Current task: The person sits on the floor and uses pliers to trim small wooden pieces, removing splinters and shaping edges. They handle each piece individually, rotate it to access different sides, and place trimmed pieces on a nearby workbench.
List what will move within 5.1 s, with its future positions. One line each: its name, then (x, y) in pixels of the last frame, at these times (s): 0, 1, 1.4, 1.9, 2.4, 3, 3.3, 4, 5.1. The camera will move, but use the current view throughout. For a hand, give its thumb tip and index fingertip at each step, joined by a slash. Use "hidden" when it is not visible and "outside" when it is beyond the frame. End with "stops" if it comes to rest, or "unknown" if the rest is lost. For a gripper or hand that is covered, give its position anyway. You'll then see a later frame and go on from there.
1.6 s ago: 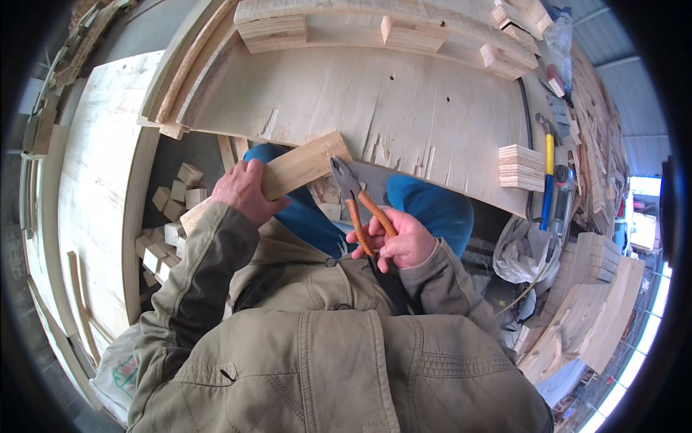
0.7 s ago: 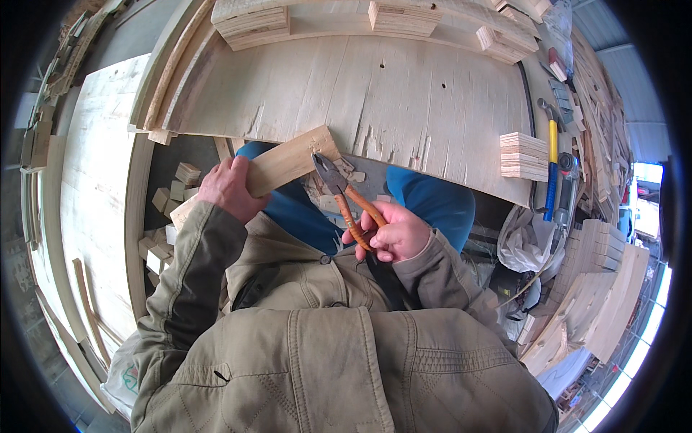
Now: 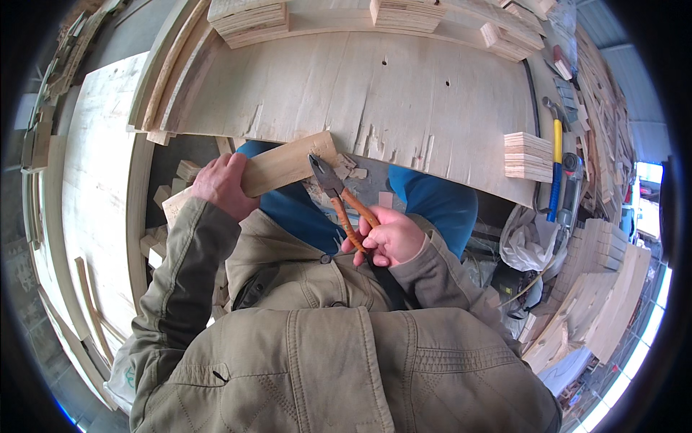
orange-handled pliers: (342, 199) (347, 203) (347, 204) (362, 202) (384, 172) (380, 167) (402, 173) (391, 167) (377, 187)
left hand: (255, 188)/(242, 167) (253, 190)/(244, 165) (254, 192)/(244, 167) (259, 196)/(246, 175) (262, 203)/(246, 179) (266, 194)/(245, 170) (265, 193)/(249, 171) (264, 194)/(259, 158) (251, 204)/(252, 174)
right hand: (371, 240)/(365, 231) (374, 243)/(370, 235) (379, 254)/(372, 240) (393, 257)/(385, 240) (396, 221)/(396, 209) (386, 219)/(388, 208) (403, 219)/(408, 212) (421, 189)/(401, 175) (400, 196)/(407, 193)

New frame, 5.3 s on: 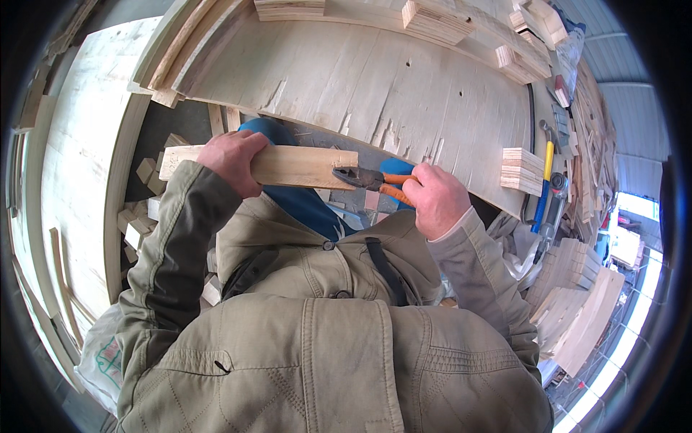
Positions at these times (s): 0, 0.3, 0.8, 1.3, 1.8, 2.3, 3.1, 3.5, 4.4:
orange-handled pliers: (387, 184) (387, 184) (413, 159) (376, 161) (355, 148) (350, 140) (348, 139) stops
left hand: (252, 182)/(260, 151) (252, 181)/(261, 150) (256, 180)/(239, 148) (273, 185)/(240, 158) (282, 187)/(244, 168) (284, 188)/(247, 173) stops
right hand: (409, 194)/(415, 194) (415, 196)/(416, 195) (419, 193)/(418, 183) (384, 204)/(389, 156) (379, 189)/(370, 138) (376, 184)/(362, 135) (373, 181)/(359, 134) stops

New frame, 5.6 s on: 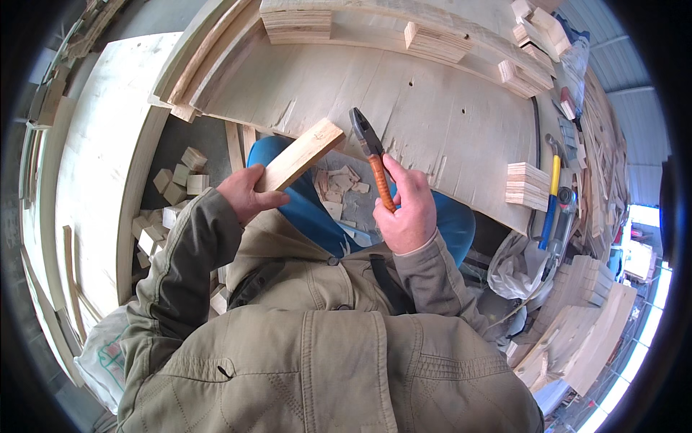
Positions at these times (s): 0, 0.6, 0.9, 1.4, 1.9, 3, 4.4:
light wooden slat: (272, 178) (275, 176) (270, 173) (276, 174) (277, 174) (279, 175) (292, 168)
orange-handled pliers: (374, 158) (413, 172) (403, 165) (386, 152) (386, 150) (407, 149) (406, 191)
left hand: (284, 200)/(262, 189) (284, 200)/(255, 182) (279, 195)/(253, 174) (280, 196)/(257, 175) (281, 197)/(257, 176) (286, 198)/(261, 179) (290, 189)/(282, 182)
right hand: (387, 199)/(388, 156) (425, 200)/(422, 188) (425, 176)/(421, 173) (408, 156)/(408, 154) (408, 152)/(407, 152) (427, 164)/(417, 154) (406, 231)/(400, 217)

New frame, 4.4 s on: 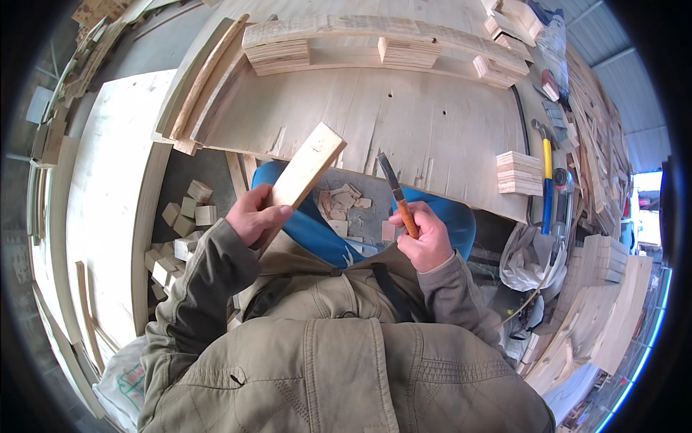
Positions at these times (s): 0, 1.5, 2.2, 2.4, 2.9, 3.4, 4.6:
light wooden slat: (290, 188) (332, 154) (339, 158) (338, 158) (336, 155) (336, 156) (341, 169)
orange-handled pliers: (399, 197) (371, 160) (367, 164) (368, 164) (370, 165) (373, 165) (371, 176)
left hand: (289, 208)/(282, 203) (318, 179)/(311, 170) (328, 188)/(319, 178) (327, 192)/(318, 176) (315, 206)/(304, 163) (315, 207)/(305, 166) (340, 229)/(327, 193)
right hand: (404, 235)/(396, 222) (347, 199)/(345, 180) (343, 197)/(347, 185) (344, 195)/(349, 185) (344, 198)/(352, 187) (350, 194)/(360, 186) (351, 204)/(345, 191)

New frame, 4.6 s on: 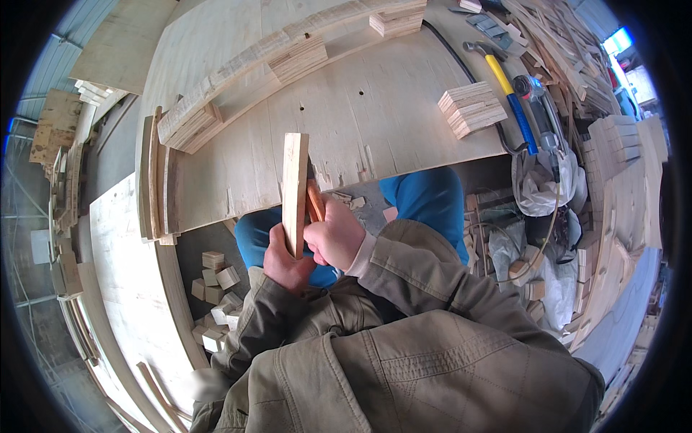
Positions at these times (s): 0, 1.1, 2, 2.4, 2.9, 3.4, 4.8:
light wooden slat: (294, 197) (268, 219) (224, 216) (173, 242) (216, 240) (223, 238) (211, 234)
orange-handled pliers: (315, 194) (371, 179) (349, 209) (352, 207) (355, 209) (355, 212) (360, 213)
left hand: (318, 251)/(294, 224) (287, 275)/(287, 237) (252, 257)/(247, 220) (181, 234)/(175, 208) (189, 226)/(205, 210) (201, 226)/(215, 206) (212, 229)/(202, 202)
right hand: (306, 230)/(301, 218) (375, 225)/(361, 199) (381, 219)/(355, 187) (381, 224)/(358, 192) (384, 229)/(357, 197) (383, 229)/(354, 202) (385, 242)/(362, 221)

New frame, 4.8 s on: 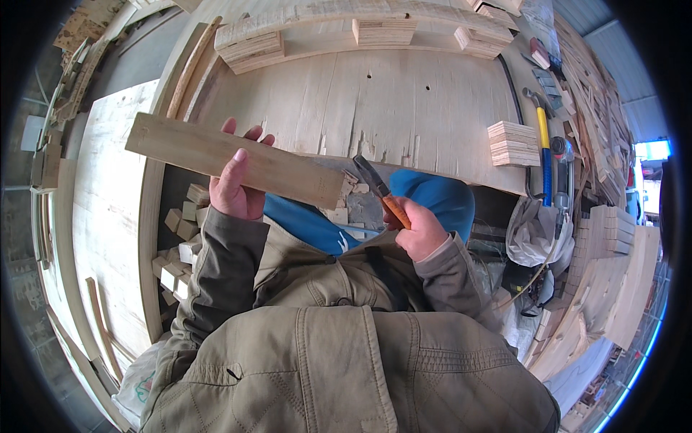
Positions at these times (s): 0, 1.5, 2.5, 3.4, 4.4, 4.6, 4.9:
light wooden slat: (234, 159) (342, 159) (319, 149) (322, 161) (326, 169) stops
orange-handled pliers: (385, 195) (433, 126) (381, 194) (386, 207) (387, 218) stops
left hand: (240, 153)/(234, 123) (331, 182)/(335, 141) (323, 165)/(313, 155) (324, 175)/(316, 163) (329, 184)/(320, 171) stops
right hand: (399, 231)/(384, 203) (406, 163)/(413, 143) (393, 250)/(359, 214) (409, 265)/(366, 229) (406, 272)/(370, 240) stops

